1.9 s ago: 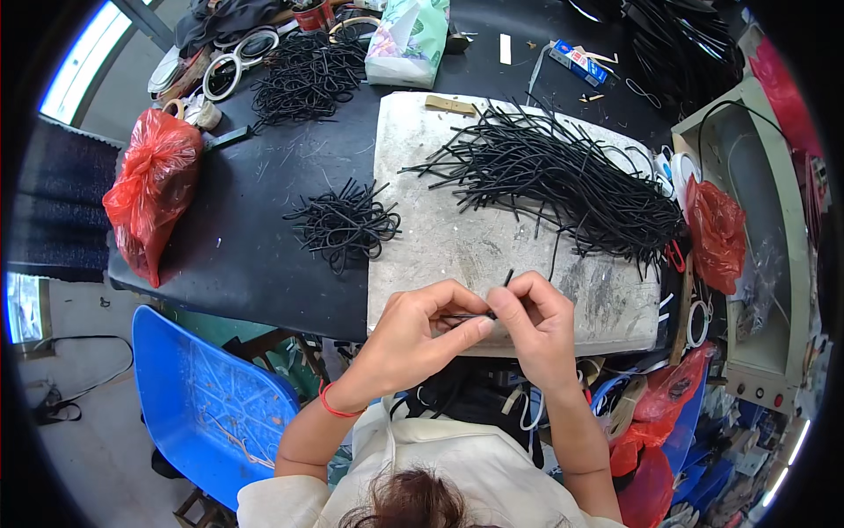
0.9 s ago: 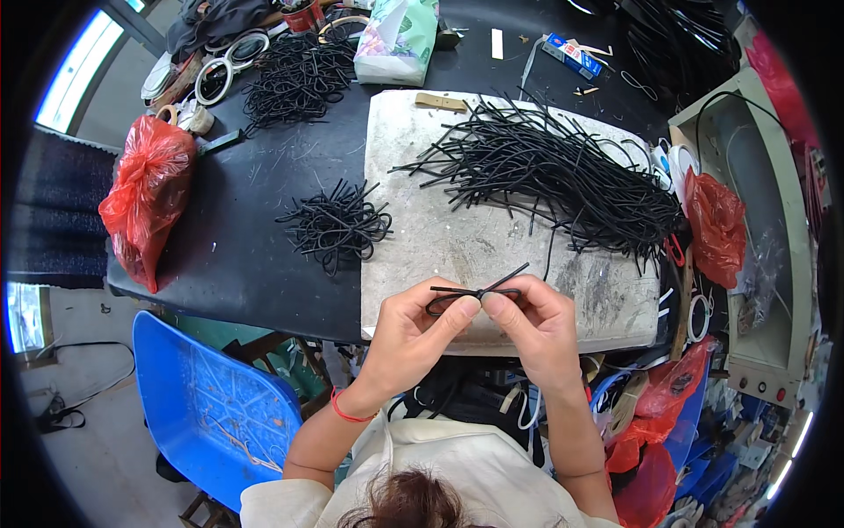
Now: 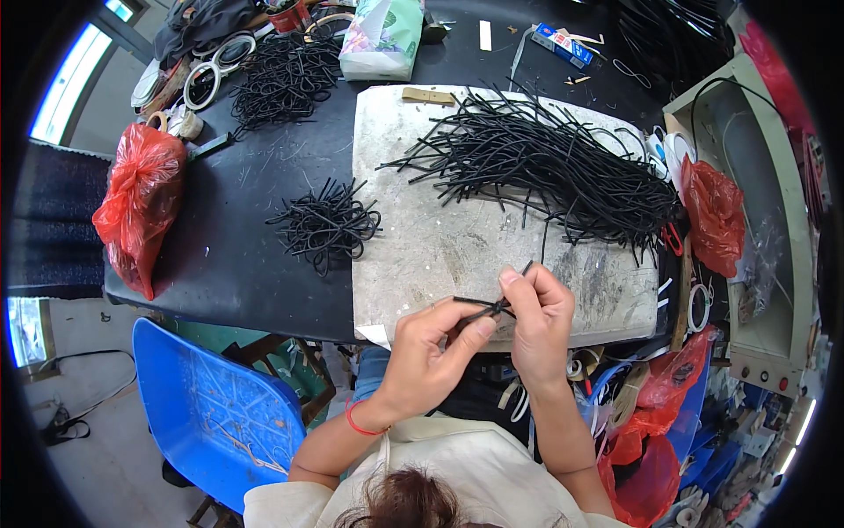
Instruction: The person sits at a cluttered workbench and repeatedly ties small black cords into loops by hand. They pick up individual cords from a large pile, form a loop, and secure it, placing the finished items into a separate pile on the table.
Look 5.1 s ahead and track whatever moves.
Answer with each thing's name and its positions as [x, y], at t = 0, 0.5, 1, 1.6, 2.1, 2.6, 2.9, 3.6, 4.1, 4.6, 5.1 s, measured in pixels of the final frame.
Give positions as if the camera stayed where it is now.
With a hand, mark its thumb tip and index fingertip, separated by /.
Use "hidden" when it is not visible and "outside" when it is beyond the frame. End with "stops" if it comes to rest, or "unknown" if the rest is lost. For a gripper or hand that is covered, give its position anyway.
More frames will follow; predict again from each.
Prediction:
black cord: [496, 308] [478, 283] [482, 283] [503, 353] [497, 335] [513, 327] [503, 325] [489, 301] [330, 234] hidden hidden
black cord: hidden hidden hidden hidden hidden hidden hidden hidden hidden [506, 266] [463, 243]
left hand: [483, 329]/[485, 316] [482, 286]/[492, 279] [477, 287]/[487, 283] [502, 368]/[501, 354] [493, 351]/[492, 343] [483, 327]/[503, 312] [491, 336]/[492, 310] [432, 274]/[468, 286] [338, 240]/[334, 231] [482, 276]/[497, 255] [460, 261]/[477, 258]
right hand: [511, 271]/[514, 305] [490, 277]/[483, 265] [522, 248]/[491, 251] [512, 335]/[525, 348] [509, 325]/[519, 342] [594, 306]/[525, 314] [534, 325]/[511, 323] [538, 285]/[498, 295] [528, 238]/[532, 223] [519, 281]/[519, 261] [495, 265]/[488, 238]

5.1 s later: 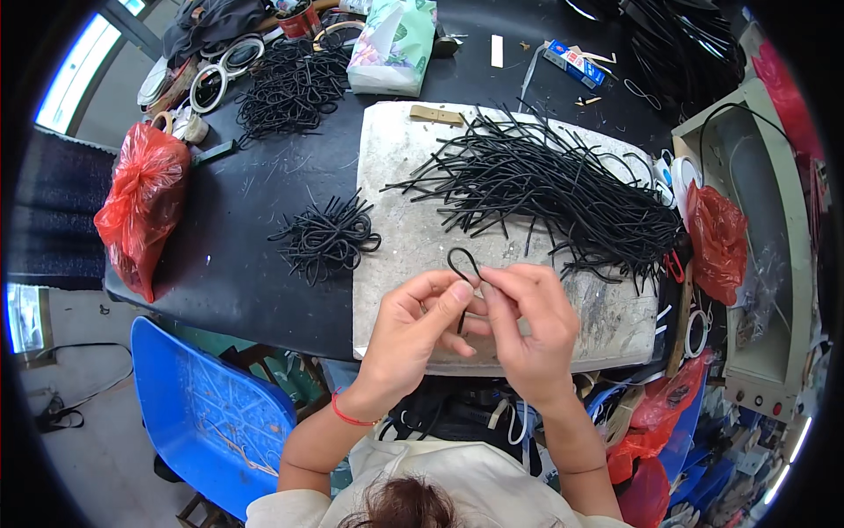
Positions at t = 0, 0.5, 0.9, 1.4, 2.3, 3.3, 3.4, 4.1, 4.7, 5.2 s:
black cord: [467, 272] [434, 271] [462, 296] [475, 306] [465, 293] [472, 320] [473, 320] [480, 318] [477, 315] [468, 306]
left hand: [462, 290]/[480, 286] [434, 277]/[446, 275] [458, 302]/[470, 305] [462, 318]/[476, 302] [456, 308]/[450, 291] [464, 332]/[462, 305] [464, 332]/[464, 306] [469, 338]/[471, 314] [464, 334]/[469, 320] [458, 315]/[460, 311]
right hand: [497, 295]/[492, 269] [491, 311]/[487, 285] [485, 311]/[483, 289] [512, 290]/[508, 275] [470, 312]/[478, 304] [480, 291]/[481, 298] [480, 291]/[481, 298] [492, 288]/[496, 297] [503, 275]/[499, 279] [481, 323]/[475, 311]

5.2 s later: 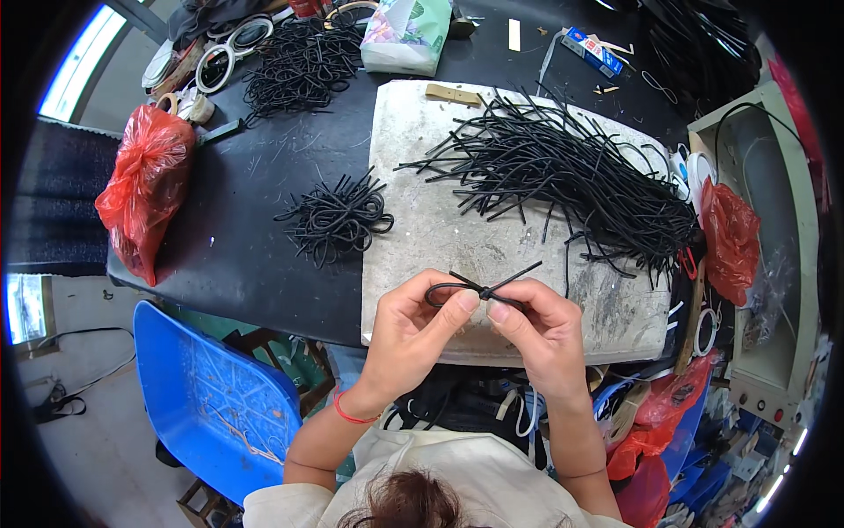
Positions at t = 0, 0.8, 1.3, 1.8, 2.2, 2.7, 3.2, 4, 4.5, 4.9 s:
black cord: [484, 292] [484, 308] [487, 311] [477, 279] [491, 290] [487, 297] [483, 295] [495, 279] [489, 291] [495, 301]
left hand: [473, 301]/[475, 297] [482, 308]/[494, 303] [488, 313]/[498, 311] [467, 285]/[480, 272] [483, 300]/[482, 296] [481, 305]/[479, 303] [477, 300]/[472, 302] [491, 299]/[485, 277] [487, 290]/[496, 291] [488, 302]/[496, 300]
right hand: [497, 311]/[490, 297] [504, 291]/[493, 280] [512, 272]/[502, 287] [536, 263]/[527, 255] [504, 304]/[500, 290] [503, 310]/[492, 293] [492, 311]/[484, 297] [510, 261]/[508, 288] [512, 265]/[492, 269] [522, 253]/[503, 268]

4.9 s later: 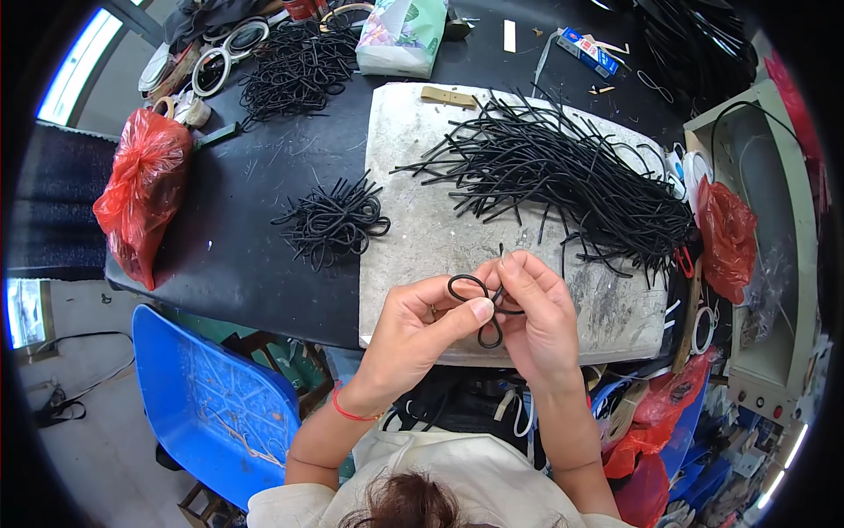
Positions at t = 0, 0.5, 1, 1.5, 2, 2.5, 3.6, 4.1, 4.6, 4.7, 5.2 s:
black cord: [491, 302] [482, 280] [467, 293] [455, 289] [457, 294] [465, 309] [463, 299] hidden hidden hidden hidden
black cord: hidden hidden hidden hidden hidden hidden hidden hidden [472, 253] [459, 233] [430, 255]
small pile of black cord bows: [332, 220] [332, 220] [332, 220] [332, 220] [332, 220] [332, 220] [332, 220] [324, 176] [320, 183] stops
left hand: [484, 303]/[492, 301] [475, 294]/[473, 288] [433, 280]/[459, 285] [443, 299]/[446, 283] [448, 299]/[451, 287] [459, 321]/[470, 324] [451, 306]/[452, 293] [327, 198]/[309, 182] [416, 301]/[422, 289] [422, 290]/[435, 283] [425, 266]/[441, 258]
right hand: [517, 255]/[498, 270] [494, 282]/[496, 289] [523, 269]/[478, 289] [505, 277]/[467, 287] [471, 295]/[469, 293] [482, 299]/[484, 306] [468, 314]/[468, 306] [524, 211]/[519, 192] [515, 244]/[510, 225] [506, 235]/[505, 216] [461, 280]/[446, 256]

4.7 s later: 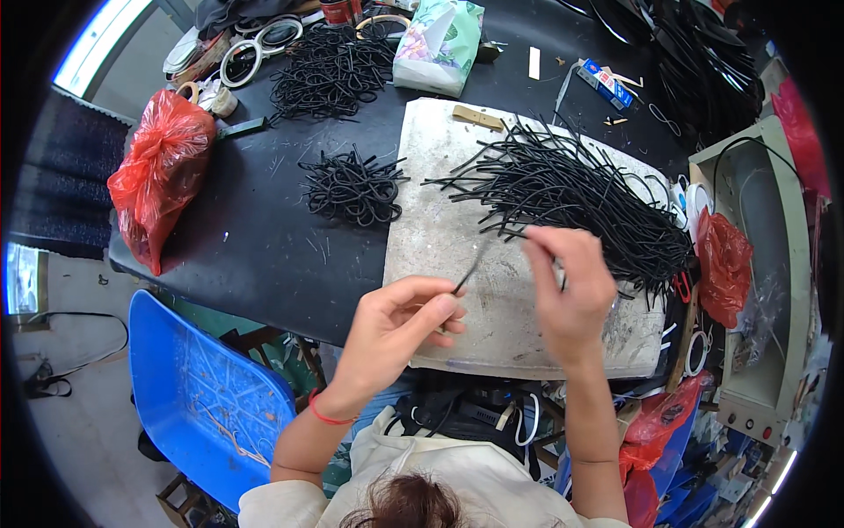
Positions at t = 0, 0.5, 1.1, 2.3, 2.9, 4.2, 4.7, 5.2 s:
black cord: [485, 247] [456, 265] [471, 284] [482, 291] [481, 299] [480, 340] [505, 329] [492, 310]
left hand: [447, 298]/[458, 293] [451, 276]/[465, 270] [463, 291]/[474, 292] [468, 299]/[472, 280] [475, 313]/[459, 280] [474, 356]/[471, 343] [496, 350]/[500, 341] [480, 329]/[483, 320]
right hand: [527, 252]/[529, 235] [482, 292]/[472, 267] [493, 294]/[493, 279] [480, 323]/[481, 303] [480, 301]/[496, 267] [483, 330]/[498, 346] [515, 296]/[524, 330] [512, 304]/[508, 304]

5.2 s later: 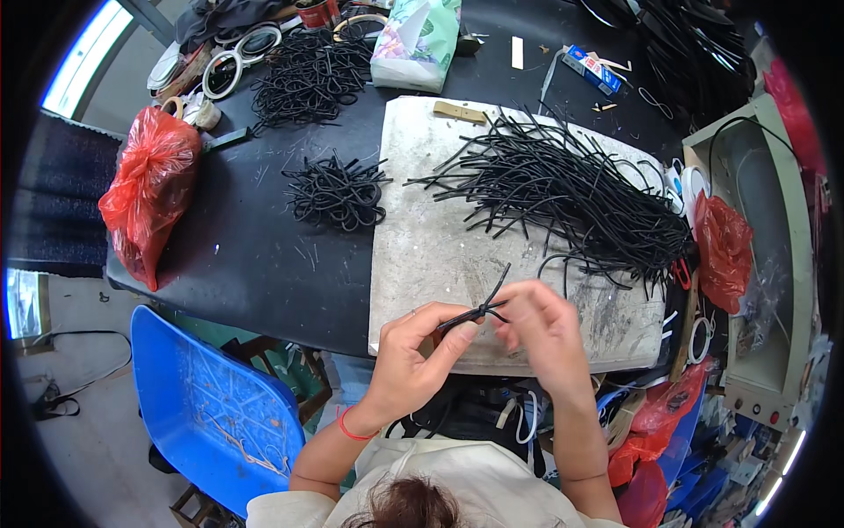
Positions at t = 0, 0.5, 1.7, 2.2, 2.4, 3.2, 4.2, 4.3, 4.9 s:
black cord: [483, 309] [494, 299] [477, 288] [490, 284] [482, 284] [496, 318] [491, 288] stops
left hand: [472, 329]/[474, 320] [481, 309]/[479, 296] [474, 295]/[476, 291] [467, 291]/[467, 293] [460, 290]/[474, 271] [497, 320]/[508, 319] [480, 295]/[480, 291] [479, 295]/[478, 294] [472, 295]/[481, 288]
right hand: [503, 302]/[499, 302] [510, 301]/[501, 307] [488, 274]/[493, 289] [519, 271]/[503, 272] [514, 280]/[503, 276] [517, 270]/[503, 292] [506, 305]/[497, 295] [504, 305]/[496, 296] [537, 272]/[498, 279]

